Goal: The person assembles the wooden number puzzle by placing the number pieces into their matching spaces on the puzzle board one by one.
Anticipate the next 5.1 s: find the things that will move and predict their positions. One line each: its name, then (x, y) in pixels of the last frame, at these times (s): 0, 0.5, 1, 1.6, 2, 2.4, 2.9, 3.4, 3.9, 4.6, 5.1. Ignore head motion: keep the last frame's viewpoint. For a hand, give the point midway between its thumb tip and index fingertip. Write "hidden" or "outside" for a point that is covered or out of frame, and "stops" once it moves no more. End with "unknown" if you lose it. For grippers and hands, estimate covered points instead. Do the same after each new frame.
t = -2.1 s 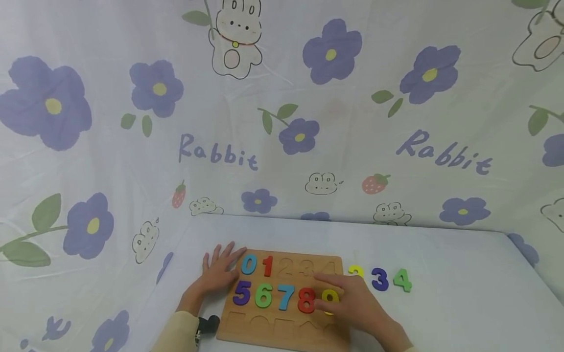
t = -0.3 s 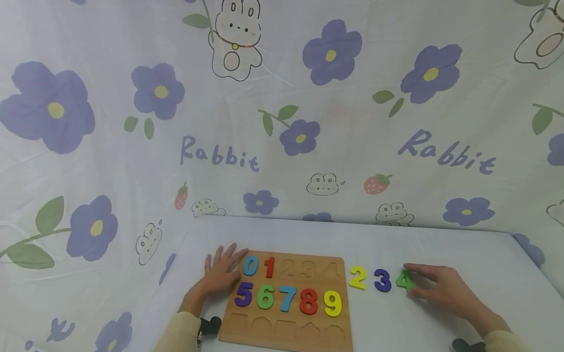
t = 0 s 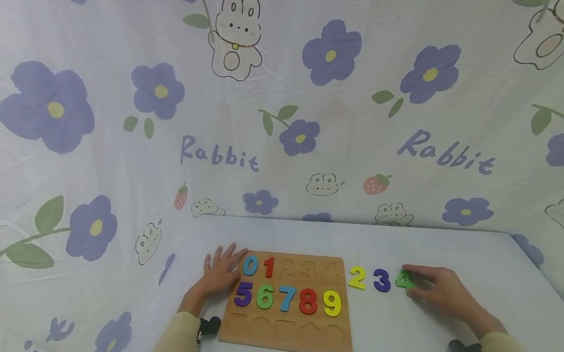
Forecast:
green number 4 piece: (405, 280) (397, 268) (368, 262) (340, 258) (332, 260) (330, 266) (330, 271) stops
right hand: (397, 272) (392, 260) (366, 253) (342, 249) (335, 252) (332, 256) (331, 260) (331, 262) (330, 262) (347, 262) (372, 267)

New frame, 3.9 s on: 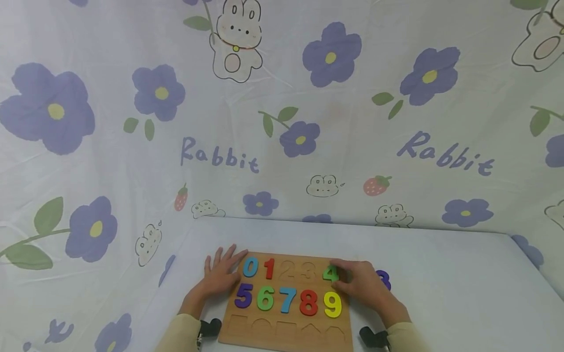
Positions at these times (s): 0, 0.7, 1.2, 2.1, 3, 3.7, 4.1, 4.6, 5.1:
purple number 3 piece: (384, 280) (384, 280) (384, 280) (383, 282) (380, 277) (347, 264) (328, 259) (314, 260) (309, 266)
right hand: (330, 264) (347, 263) (372, 268) (377, 270) (373, 267) (344, 254) (328, 250) (315, 251) (309, 256)

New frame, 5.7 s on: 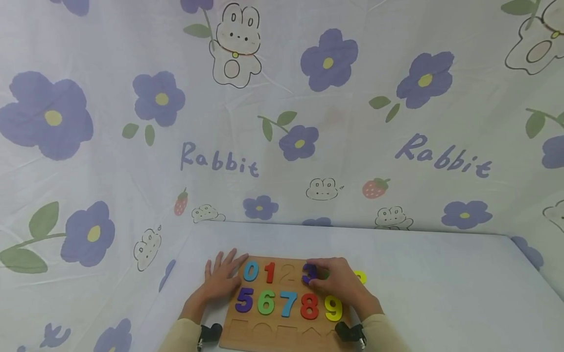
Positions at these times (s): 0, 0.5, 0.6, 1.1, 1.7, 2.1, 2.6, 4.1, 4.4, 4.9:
yellow number 2 piece: (361, 278) (361, 278) (361, 278) (361, 278) (361, 278) (361, 278) (361, 278) (359, 275) (350, 268) (324, 261)
right hand: (309, 264) (308, 265) (308, 265) (311, 264) (335, 263) (354, 267) (360, 269) (355, 264) (346, 259) (323, 251)

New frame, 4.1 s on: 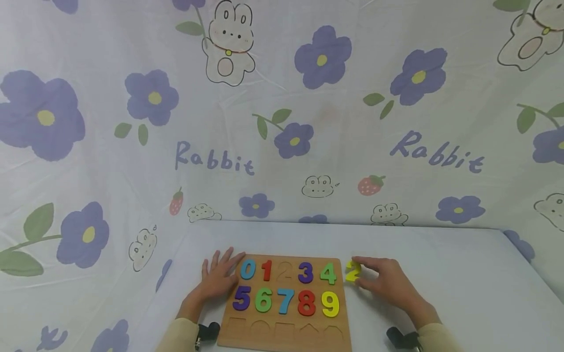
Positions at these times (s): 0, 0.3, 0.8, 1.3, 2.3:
yellow number 2 piece: (352, 272) (343, 265) (318, 257) (297, 252) (282, 271)
right hand: (351, 261) (342, 256) (319, 249) (301, 244) (287, 260)

